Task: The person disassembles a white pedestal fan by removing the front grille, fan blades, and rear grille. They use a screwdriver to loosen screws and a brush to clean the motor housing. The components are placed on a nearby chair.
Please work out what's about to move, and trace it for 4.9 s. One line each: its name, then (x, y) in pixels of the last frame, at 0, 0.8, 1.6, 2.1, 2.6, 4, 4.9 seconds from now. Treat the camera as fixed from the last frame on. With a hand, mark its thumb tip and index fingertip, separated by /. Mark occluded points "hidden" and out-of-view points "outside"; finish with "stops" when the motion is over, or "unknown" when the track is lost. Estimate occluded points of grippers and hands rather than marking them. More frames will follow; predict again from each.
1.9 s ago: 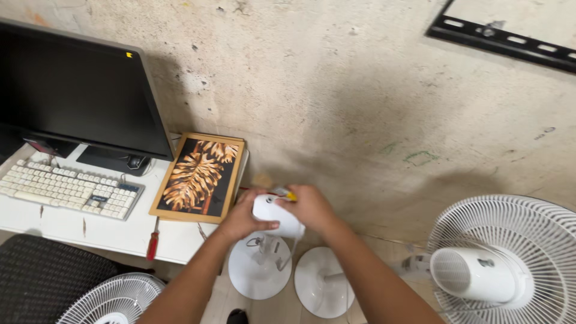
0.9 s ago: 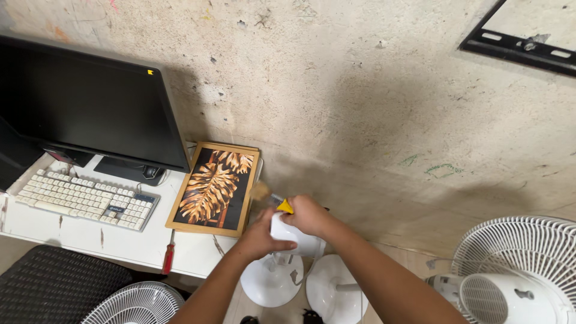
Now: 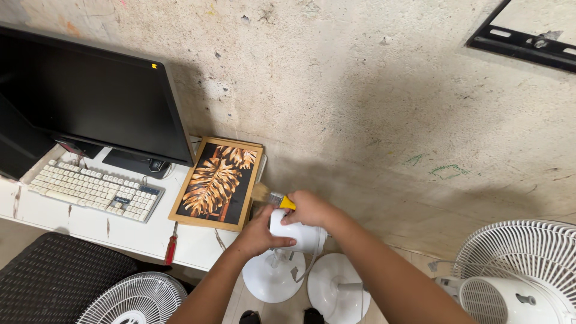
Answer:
yellow-handled paintbrush: (285, 202) (319, 197) (350, 241) (370, 237) (343, 249) hidden (238, 218)
white pedestal fan without grilles or blades: (297, 233) (294, 231) (282, 235) (283, 234) (283, 234) (298, 237) (304, 229)
left hand: (294, 245)/(278, 205) (291, 246)/(281, 200) (324, 266)/(309, 267) (287, 231)/(283, 229) (236, 187)/(232, 184) (280, 264)/(259, 219) (284, 240)/(267, 221)
right hand: (284, 223)/(289, 212) (318, 210)/(322, 209) (354, 251)/(350, 245) (376, 245)/(372, 232) (354, 252)/(343, 244) (265, 212)/(269, 208) (234, 214)/(234, 211)

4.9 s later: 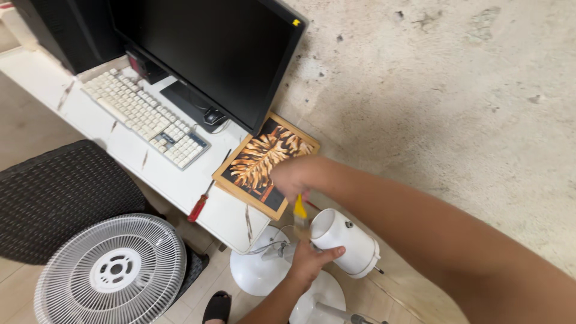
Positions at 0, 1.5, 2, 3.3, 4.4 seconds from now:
yellow-handled paintbrush: (300, 207) (313, 202) (298, 214) (349, 209) (429, 245)
white pedestal fan without grilles or blades: (347, 243) (345, 245) (346, 245) (330, 236) (288, 227)
left hand: (341, 250)/(318, 221) (342, 251)/(318, 226) (342, 252)/(314, 227) (330, 244)/(309, 220) (306, 249)/(305, 249)
right hand: (297, 202)/(298, 199) (304, 195)/(301, 191) (284, 215)/(282, 205) (357, 200)/(353, 196) (440, 260)/(431, 251)

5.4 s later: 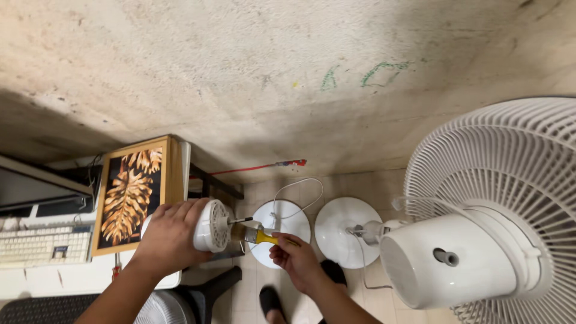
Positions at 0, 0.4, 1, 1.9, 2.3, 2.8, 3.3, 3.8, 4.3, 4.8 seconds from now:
yellow-handled paintbrush: (261, 237) (261, 228) (252, 248) (256, 240) (251, 212) (234, 203) (214, 188) (100, 256) (112, 268) (96, 263)
white pedestal fan without grilles or blades: (203, 226) (205, 224) (201, 207) (211, 210) (209, 223) (213, 237) (192, 238) stops
left hand: (209, 258)/(209, 197) (205, 257)/(204, 200) (207, 244)/(196, 191) (212, 249)/(202, 195) (206, 262)/(203, 202) (211, 273)/(199, 208) (175, 283)/(116, 254) (108, 300)/(119, 289) outside outside
right hand: (281, 238)/(273, 235) (284, 233)/(276, 229) (268, 244)/(264, 242) (269, 241)/(267, 235) (269, 202)/(267, 206) (247, 189)/(245, 194) (234, 168)/(234, 173) (140, 235)/(134, 231) (137, 269)/(137, 269) (133, 275)/(136, 256)

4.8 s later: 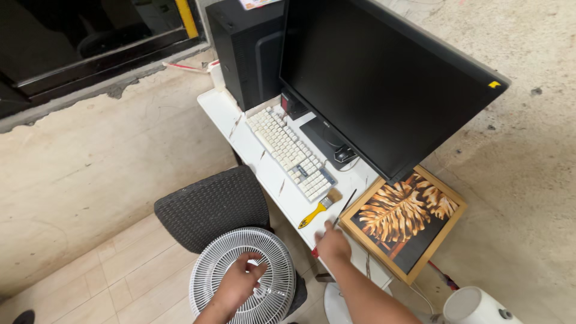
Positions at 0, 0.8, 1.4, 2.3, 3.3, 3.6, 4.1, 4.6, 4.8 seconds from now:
red-handled long screwdriver: (335, 223) outside outside outside outside outside outside outside outside
white pedestal fan without grilles or blades: (480, 310) (480, 310) (496, 323) (406, 253) (435, 260) (487, 295) (492, 304) (489, 300) (488, 301)
left hand: (264, 266)/(259, 259) (392, 248)/(383, 243) outside (438, 305)/(429, 291) (436, 292)/(436, 284) (474, 257)/(467, 243) outside/(548, 284) outside/(530, 302) outside/(529, 301)
right hand: (317, 236)/(328, 223) outside outside outside outside outside outside outside outside

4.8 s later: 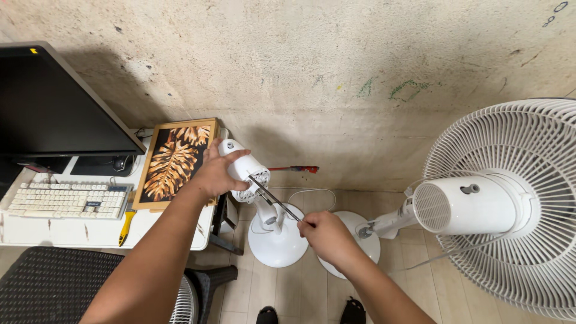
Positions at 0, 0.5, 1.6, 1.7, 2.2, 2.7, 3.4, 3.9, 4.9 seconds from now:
left hand: (246, 189)/(248, 152) (245, 191)/(248, 152) (247, 190)/(247, 152) (248, 190)/(247, 152) (249, 189)/(247, 152) (247, 189)/(247, 151) (248, 186)/(242, 147) (268, 184)/(273, 190) (243, 193)/(229, 139)
right hand: (298, 224)/(304, 237) (298, 223)/(301, 237) (304, 223)/(303, 226) (304, 225)/(303, 228) (306, 230)/(303, 220) (300, 218)/(299, 227) (302, 214)/(297, 220) (301, 220)/(291, 228) (314, 237)/(313, 219)

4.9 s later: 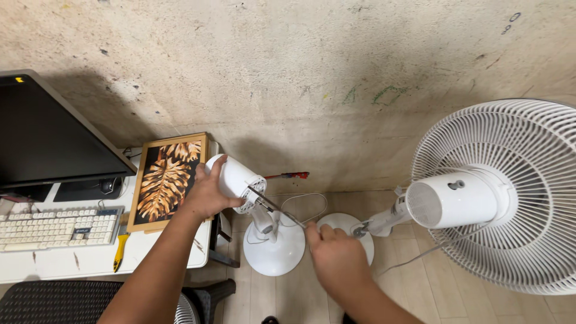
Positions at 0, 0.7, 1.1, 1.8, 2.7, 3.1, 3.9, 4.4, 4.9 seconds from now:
left hand: (242, 206)/(225, 154) (243, 206)/(223, 155) (244, 205)/(223, 155) (244, 208)/(223, 157) (244, 205)/(222, 157) (216, 192)/(221, 198) (244, 185)/(252, 185) stops
right hand: (317, 245)/(315, 227) (314, 231)/(320, 236) (317, 226)/(324, 232) (319, 234)/(326, 224) (319, 232)/(321, 232) (315, 235)/(321, 231) (311, 242)/(316, 238) (312, 242)/(316, 235) (314, 251)/(317, 229)

